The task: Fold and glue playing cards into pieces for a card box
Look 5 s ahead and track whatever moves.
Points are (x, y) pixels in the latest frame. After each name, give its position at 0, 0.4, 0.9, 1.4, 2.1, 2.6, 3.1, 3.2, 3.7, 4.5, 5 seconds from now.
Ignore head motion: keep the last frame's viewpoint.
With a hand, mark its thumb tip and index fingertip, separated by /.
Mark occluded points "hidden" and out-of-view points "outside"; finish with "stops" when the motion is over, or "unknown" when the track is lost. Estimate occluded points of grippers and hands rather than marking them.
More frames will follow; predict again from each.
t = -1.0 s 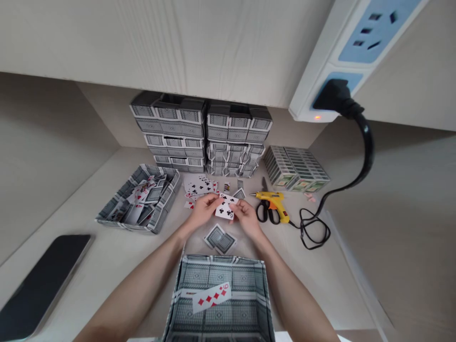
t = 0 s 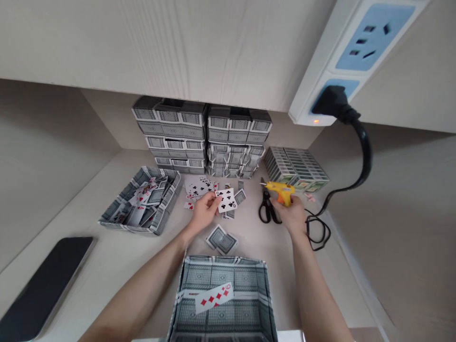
yellow hot glue gun: (281, 191) (259, 192) (255, 195) (256, 194) (273, 200) stops
folded clubs playing card: (227, 199) (225, 198) (226, 201) (226, 200) (213, 192) (208, 188) (208, 188) (209, 188) (209, 189) (217, 195) (220, 198)
narrow face-card strip: (227, 188) (227, 188) (227, 188) (227, 188) (227, 188) (227, 188) (227, 186) (227, 186) (227, 184) (234, 191) (235, 198)
left hand: (221, 199)/(218, 203) (220, 198)/(218, 203) (221, 199)/(219, 204) (220, 200)/(219, 204) (208, 193)/(207, 196) (202, 191)/(201, 192) (202, 190)/(203, 192) (202, 190)/(203, 192) (202, 191)/(203, 193) (210, 195)/(210, 196) (212, 198)/(212, 198)
right hand: (272, 199)/(283, 199) (252, 201)/(260, 203) (254, 205)/(259, 204) (258, 206)/(261, 203) (271, 207)/(280, 206) (249, 189)/(247, 189) (230, 196)/(230, 186) (229, 196)/(229, 185) (232, 183)/(232, 179) (242, 191)/(243, 193) (240, 195)/(242, 198)

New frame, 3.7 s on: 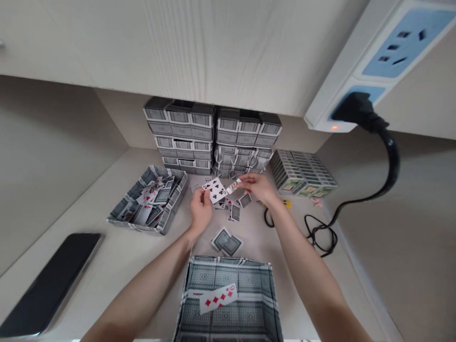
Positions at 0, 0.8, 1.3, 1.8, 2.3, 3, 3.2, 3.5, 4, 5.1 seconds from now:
folded clubs playing card: (215, 190) (223, 196) (226, 200) (227, 200) (229, 201) (233, 208) (236, 211) (233, 212) (233, 218) hidden
narrow face-card strip: (234, 186) (241, 194) (242, 200) (241, 200) (242, 200) (242, 204) (243, 200) hidden hidden hidden
left hand: (208, 192)/(209, 194) (216, 196)/(216, 197) (219, 199)/(218, 199) (219, 199)/(219, 199) (220, 200)/(221, 200) (226, 207)/(232, 202) (225, 206)/(234, 204) (234, 207)/(233, 202) (236, 212)/(233, 214) (152, 183)/(146, 190)
right hand: (238, 185)/(239, 181) (250, 194)/(250, 196) (248, 198)/(248, 200) (248, 198)/(248, 200) (248, 199)/(248, 201) (245, 199)/(248, 203) (245, 199)/(248, 203) (243, 202)/(243, 206) (240, 206)/(238, 211) (257, 215)/(258, 224)

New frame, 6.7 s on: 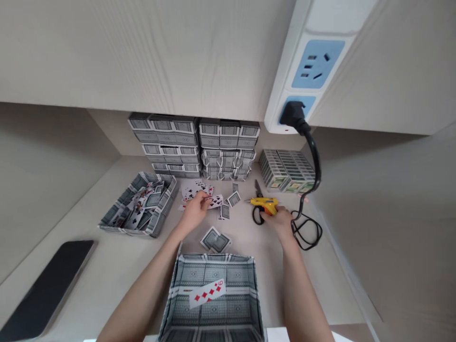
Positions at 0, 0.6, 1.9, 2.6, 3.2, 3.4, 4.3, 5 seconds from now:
yellow hot glue gun: (266, 204) (249, 198) (252, 198) (267, 203) stops
folded spades playing card: (214, 201) (219, 204) (219, 206) (201, 195) (194, 190) (194, 191) (207, 199) (214, 210)
narrow red-suit card strip: hidden hidden hidden (211, 200) (211, 200) (208, 199) (220, 205) (223, 209)
left hand: (211, 201)/(210, 200) (213, 204)/(211, 205) (212, 205)/(211, 208) (195, 198)/(195, 195) (189, 194)/(189, 193) (189, 194)/(189, 193) (201, 200)/(202, 197) (208, 206)/(211, 204)
right hand: (262, 212)/(272, 209) (247, 208)/(258, 202) (257, 209)/(261, 202) (266, 207)/(281, 202) (219, 204)/(214, 200) (216, 205)/(213, 202) (227, 207)/(223, 205) (227, 209)/(230, 217)

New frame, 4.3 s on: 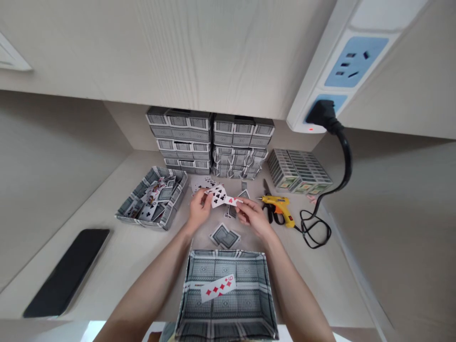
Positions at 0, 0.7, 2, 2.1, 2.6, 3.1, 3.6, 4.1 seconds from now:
folded spades playing card: (217, 196) (225, 206) (224, 212) (224, 213) (225, 216) (223, 214) (187, 191) (160, 190)
narrow red-suit card strip: (234, 201) (236, 206) (236, 207) (236, 207) (234, 209) (230, 206) (197, 180) (166, 187)
left hand: (212, 196)/(212, 193) (219, 202)/(221, 201) (229, 206)/(228, 203) (230, 206)/(228, 207) (231, 212)/(227, 213) (227, 208)/(223, 211) (188, 186)/(186, 190) (162, 191)/(151, 182)
right hand: (238, 204)/(234, 202) (238, 206)/(240, 214) (235, 207)/(236, 215) (234, 207)/(236, 214) (233, 208)/(234, 215) (234, 207)/(233, 211) (239, 205)/(233, 211) (245, 204)/(241, 210)

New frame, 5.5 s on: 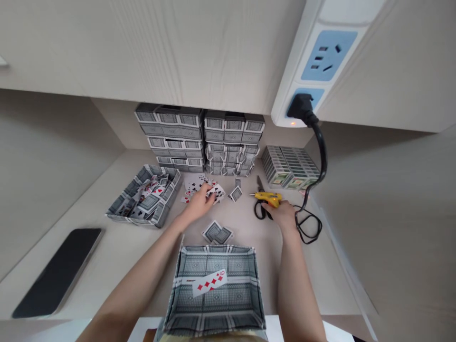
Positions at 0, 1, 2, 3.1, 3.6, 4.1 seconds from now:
yellow hot glue gun: (270, 199) (246, 192) (249, 191) (266, 201) stops
folded black-suit playing card: (216, 192) (220, 199) (217, 198) (202, 188) (207, 189) (208, 190)
left hand: (215, 195)/(213, 192) (214, 199)/(211, 203) (210, 198)/(207, 204) (197, 190)/(197, 193) (200, 191)/(201, 193) (202, 191)/(202, 195)
right hand: (267, 203)/(273, 204) (245, 200)/(252, 199) (251, 200)/(253, 198) (260, 190)/(262, 190) (237, 181)/(237, 179) unknown

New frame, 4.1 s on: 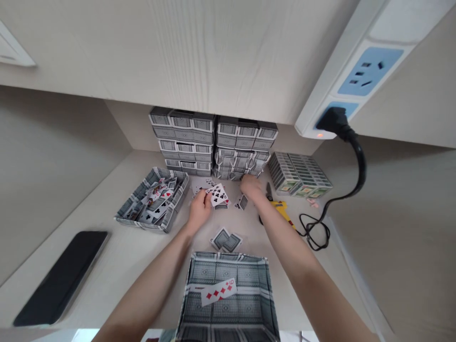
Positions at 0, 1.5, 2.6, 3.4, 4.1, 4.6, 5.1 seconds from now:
folded black-suit playing card: (217, 195) (219, 196) (224, 202) (223, 207) (223, 211) (223, 212) (183, 188)
narrow gray-backed card strip: hidden (234, 191) (234, 194) (231, 197) (228, 200) (227, 203) (191, 176)
left hand: (211, 196)/(210, 199) (212, 198)/(213, 196) (216, 201)/(218, 198) (223, 201)/(224, 197) (227, 204)/(223, 209) (226, 205)/(221, 210) (183, 182)/(179, 191)

